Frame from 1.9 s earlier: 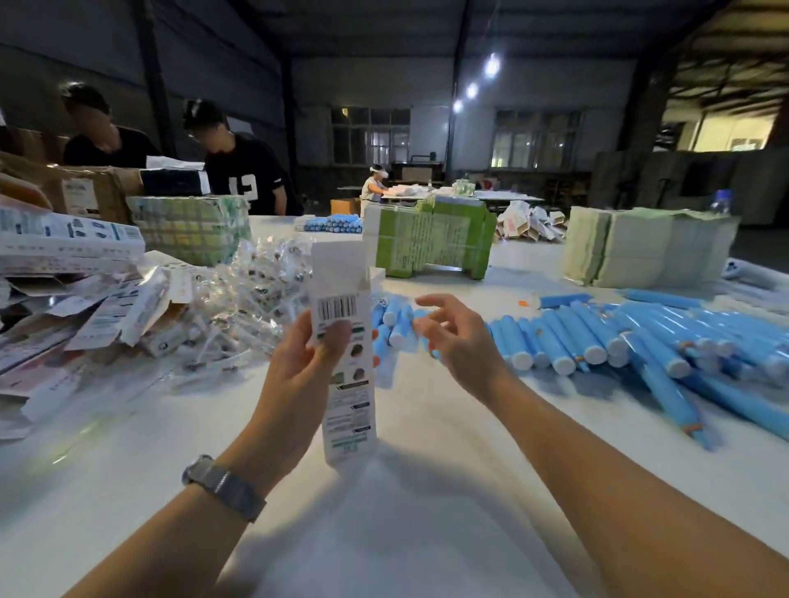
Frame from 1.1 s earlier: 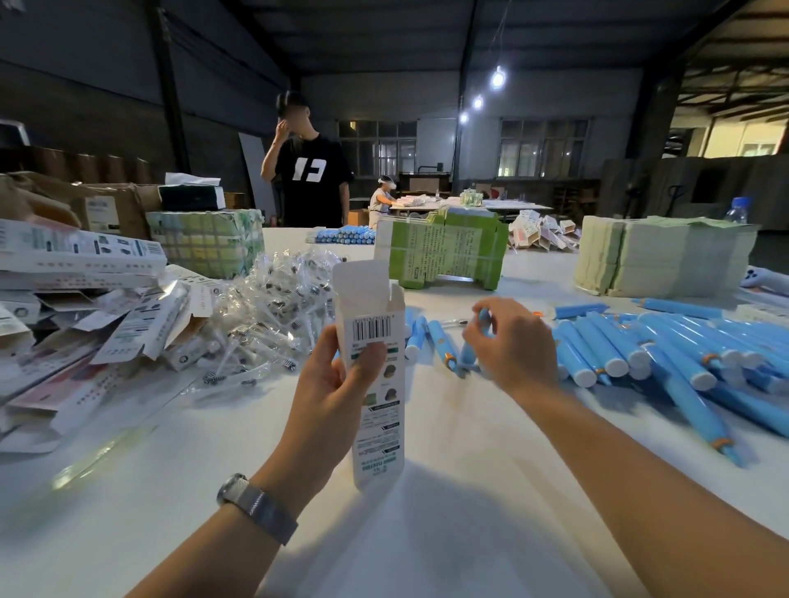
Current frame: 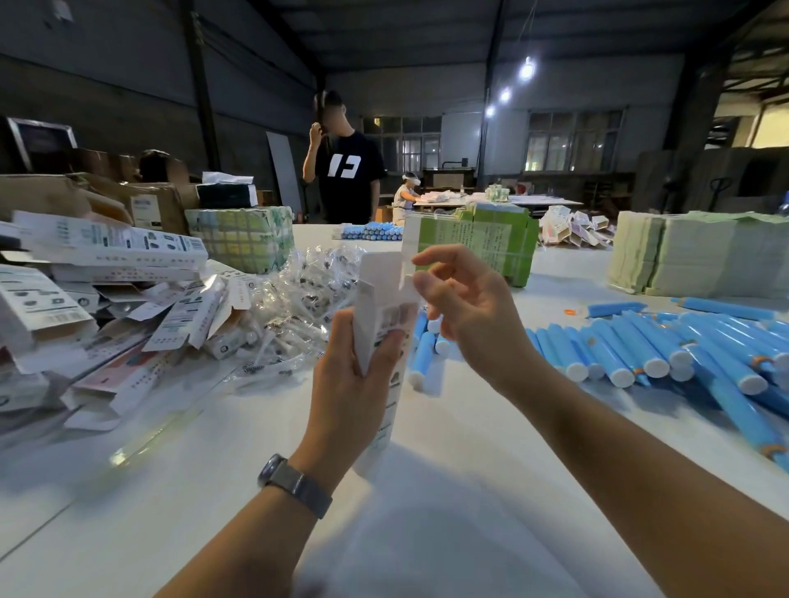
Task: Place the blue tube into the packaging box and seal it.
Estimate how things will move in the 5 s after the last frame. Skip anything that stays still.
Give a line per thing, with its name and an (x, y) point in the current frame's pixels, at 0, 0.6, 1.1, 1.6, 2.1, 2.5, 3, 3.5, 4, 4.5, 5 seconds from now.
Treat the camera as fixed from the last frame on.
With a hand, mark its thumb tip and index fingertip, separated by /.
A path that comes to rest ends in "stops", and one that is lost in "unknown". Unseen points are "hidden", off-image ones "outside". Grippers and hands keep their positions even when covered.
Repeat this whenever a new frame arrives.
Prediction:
white printed packaging box: (385, 364) (286, 321) (349, 328) (376, 343) (388, 343) (392, 382) (396, 378) (421, 389) (417, 388) (424, 391) (423, 399)
brush head in clear wrapper: hidden hidden (390, 245) (415, 282) (401, 267) hidden hidden hidden hidden hidden hidden
left hand: (396, 330)/(375, 326) (301, 305)/(269, 307) (375, 327)/(340, 318) (404, 347)/(366, 322) (410, 352)/(386, 339) (388, 337)/(387, 327) (380, 332)/(387, 317) (401, 338)/(398, 307) (396, 338)/(399, 318) (406, 343)/(405, 320) (401, 339)/(395, 307)
right hand: (413, 275)/(414, 268) (317, 375)/(317, 368) (401, 236)/(391, 238) (405, 268)/(434, 237) (400, 276)/(400, 253) (402, 296)/(395, 285) (396, 312)/(395, 294) (432, 326)/(440, 290) (432, 324)/(433, 299) (446, 323)/(438, 319) (438, 327)/(437, 298)

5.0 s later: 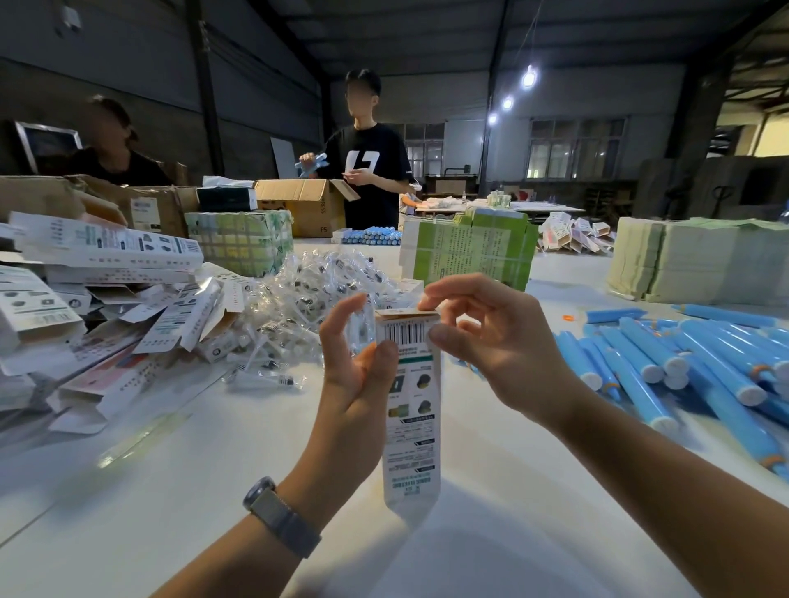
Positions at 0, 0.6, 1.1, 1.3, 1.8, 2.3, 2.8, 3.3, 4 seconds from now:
left hand: (389, 343)/(382, 310) (394, 345)/(396, 319) (392, 342)/(394, 321) (388, 333)/(383, 324) (392, 335)/(398, 323) (396, 340)/(401, 311) (402, 349)/(400, 299) (395, 344)/(399, 318) (395, 350)/(405, 325)
right hand: (428, 331)/(427, 301) (429, 326)/(418, 320) (414, 331)/(417, 321) (413, 331)/(408, 321) (415, 330)/(410, 325) (414, 322)/(414, 325) (418, 316)/(416, 314) (423, 328)/(410, 317) (420, 333)/(410, 320)

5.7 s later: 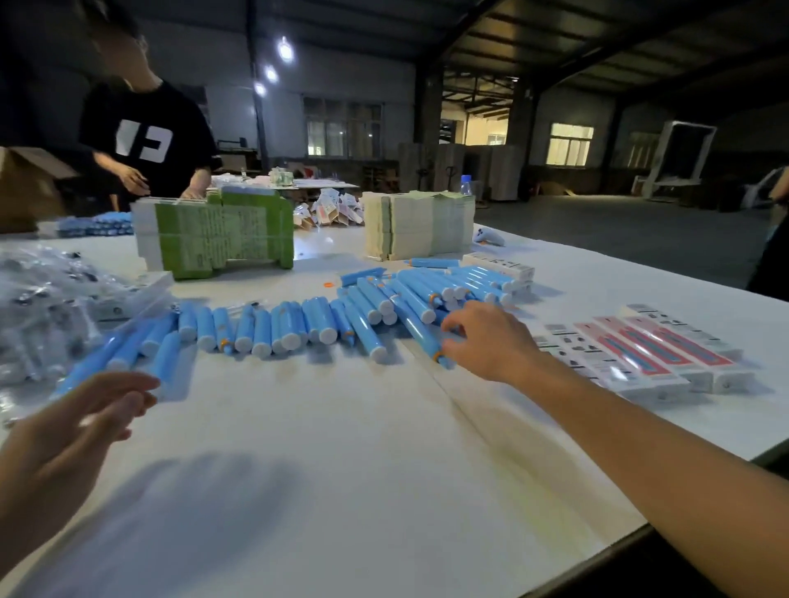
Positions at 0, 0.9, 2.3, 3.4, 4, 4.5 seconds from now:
white printed packaging box: outside outside (56, 329) (46, 388) (45, 387) (54, 389)
blue tube: hidden hidden hidden (278, 313) (138, 183) (40, 236)
left hand: (120, 402)/(139, 388) outside outside (116, 390)/(105, 350) (127, 390)/(110, 369) (123, 386)/(116, 374)
right hand: (443, 339)/(439, 327) (36, 401)/(9, 396) (31, 347)/(72, 323) (287, 323)/(284, 318) (112, 167)/(98, 172) (19, 280)/(12, 136)

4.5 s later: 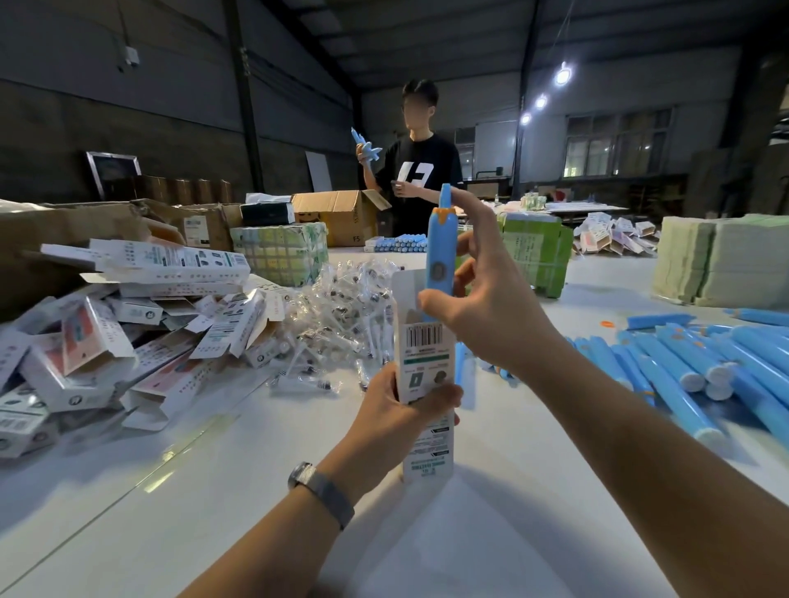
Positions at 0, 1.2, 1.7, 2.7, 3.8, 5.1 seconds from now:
white printed packaging box: (425, 382) (329, 336) (362, 345) (426, 381) (426, 381) (417, 387)
brush head in clear wrapper: hidden hidden (413, 294) (440, 253) hidden hidden
left hand: (458, 393)/(450, 378) (347, 342)/(326, 335) (388, 357)/(375, 339) (463, 395)/(454, 381) (457, 394)/(449, 372) (386, 335)/(397, 317)
right hand: (420, 293)/(445, 187) (356, 383)/(357, 384) (400, 289)/(395, 283) (429, 246)/(441, 223) (425, 304)/(431, 317) (424, 350)/(431, 302)

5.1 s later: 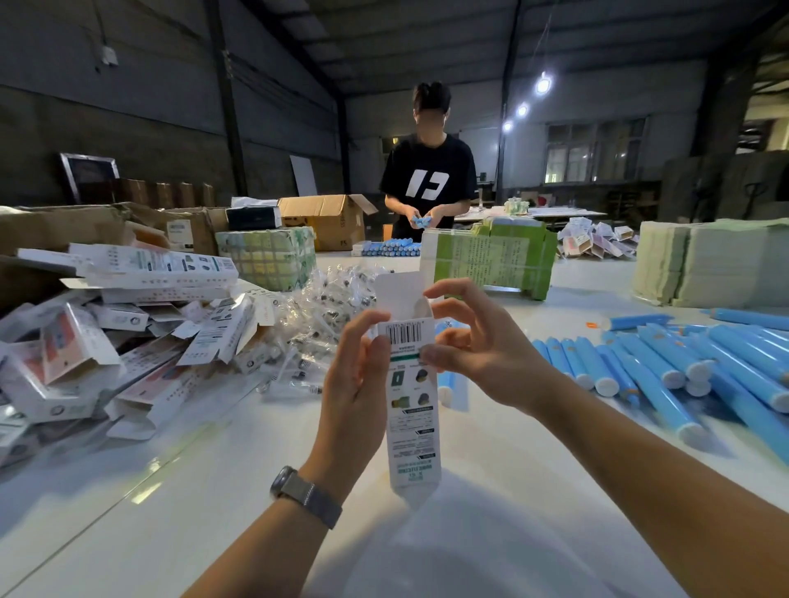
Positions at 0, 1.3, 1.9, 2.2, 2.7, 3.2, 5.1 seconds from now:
white printed packaging box: (411, 388) (408, 401) (410, 407) (409, 405) (419, 400) (411, 401) hidden
left hand: (383, 336)/(393, 319) (377, 328)/(392, 319) (393, 327)/(397, 324) (389, 332)/(394, 323) (396, 343)/(394, 313) (395, 344)/(389, 298) unknown
right hand: (419, 352)/(426, 304) (414, 330)/(408, 318) (412, 327)/(411, 322) (411, 326)/(413, 323) (408, 317)/(417, 324) (410, 311)/(406, 312) unknown

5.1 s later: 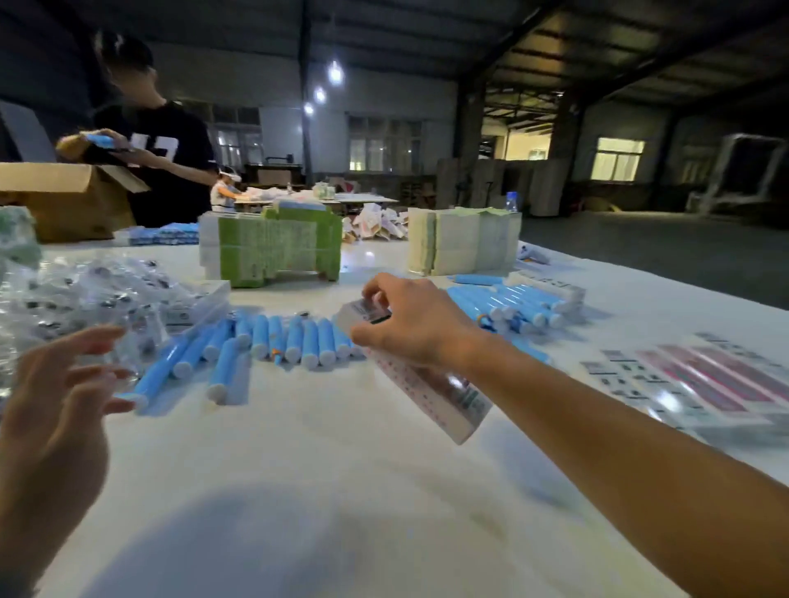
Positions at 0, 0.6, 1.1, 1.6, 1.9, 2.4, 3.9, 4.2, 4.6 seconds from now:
white printed packaging box: outside outside outside outside outside outside (8, 419) (1, 414) (37, 418)
blue tube: (223, 370) (223, 370) (223, 370) (223, 370) (223, 370) (223, 370) (241, 369) (219, 286) (143, 220)

